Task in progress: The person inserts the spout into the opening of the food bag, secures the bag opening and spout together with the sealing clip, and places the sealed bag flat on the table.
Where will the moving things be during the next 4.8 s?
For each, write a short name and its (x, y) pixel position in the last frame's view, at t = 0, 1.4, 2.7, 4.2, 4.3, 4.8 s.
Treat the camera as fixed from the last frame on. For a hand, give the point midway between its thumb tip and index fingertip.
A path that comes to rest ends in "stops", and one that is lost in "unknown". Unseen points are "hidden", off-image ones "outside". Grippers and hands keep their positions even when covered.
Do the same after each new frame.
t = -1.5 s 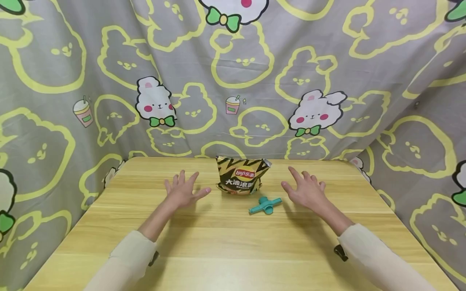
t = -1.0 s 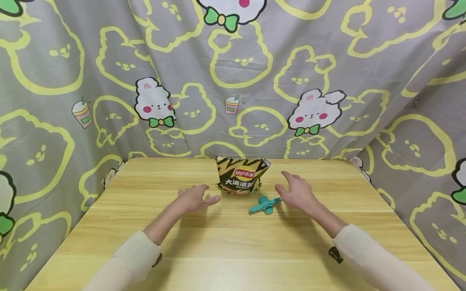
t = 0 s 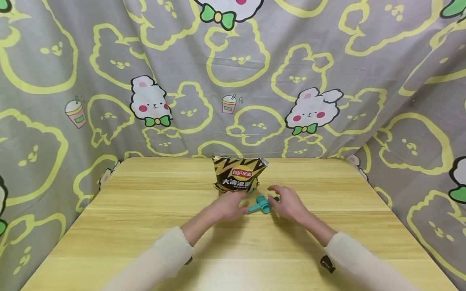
left hand: (249, 204) (247, 214) (250, 203) (249, 200) stops
right hand: (270, 194) (273, 203) (273, 208) (260, 201) stops

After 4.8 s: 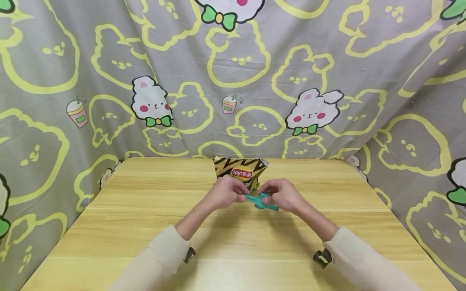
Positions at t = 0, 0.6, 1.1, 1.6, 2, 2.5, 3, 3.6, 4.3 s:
left hand: (248, 199) (247, 198) (247, 200) (249, 203) (250, 204) (249, 205) (246, 208) (244, 214) (243, 212)

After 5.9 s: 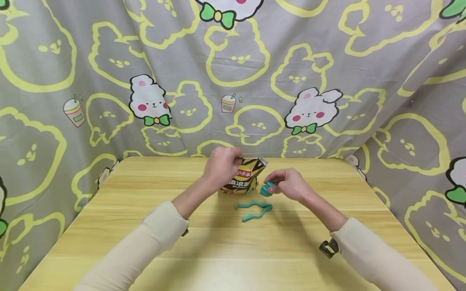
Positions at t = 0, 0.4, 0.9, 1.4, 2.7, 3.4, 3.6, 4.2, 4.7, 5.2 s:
teal capped spout: (267, 189) (272, 174) (271, 159) (266, 161) (265, 164) (264, 164) (264, 162) stops
right hand: (268, 188) (273, 171) (273, 156) (268, 160) (266, 165) (264, 166) (264, 164) (265, 162) (268, 163) (277, 171)

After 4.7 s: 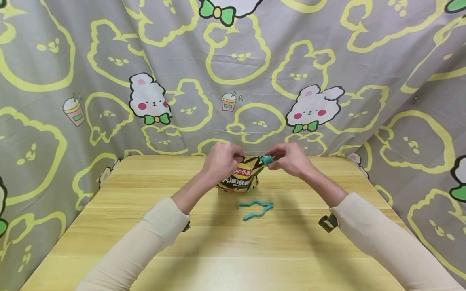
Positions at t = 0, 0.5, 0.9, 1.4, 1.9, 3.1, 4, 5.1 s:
teal sealing clip: (257, 209) (257, 209) (257, 209) (257, 208) (256, 209) (264, 195) (268, 183) (274, 178)
right hand: (268, 162) (278, 170) (274, 193) (265, 208) (267, 214) (277, 200) (279, 191) (286, 190)

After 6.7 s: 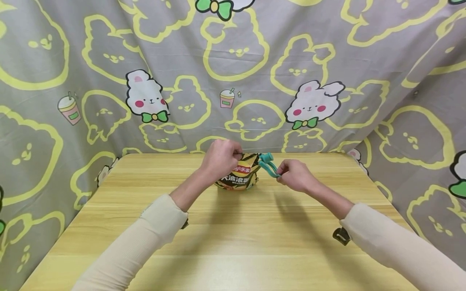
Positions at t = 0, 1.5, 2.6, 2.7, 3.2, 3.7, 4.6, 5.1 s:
teal sealing clip: (269, 167) (260, 157) (257, 158) stops
left hand: (237, 158) (235, 159) (232, 159) (231, 159) (254, 155) stops
right hand: (280, 178) (267, 167) (265, 170) (265, 170) (264, 171) (263, 170) (263, 171) (259, 170)

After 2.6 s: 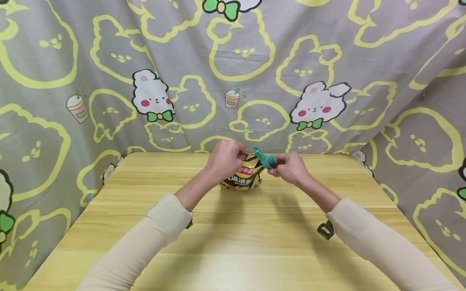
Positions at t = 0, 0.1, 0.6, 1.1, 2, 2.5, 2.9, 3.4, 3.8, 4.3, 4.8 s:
left hand: (237, 159) (236, 159) (259, 155) (262, 151) (262, 152) stops
right hand: (270, 171) (270, 171) (269, 171) (268, 170) (267, 171) (264, 170) (260, 167) stops

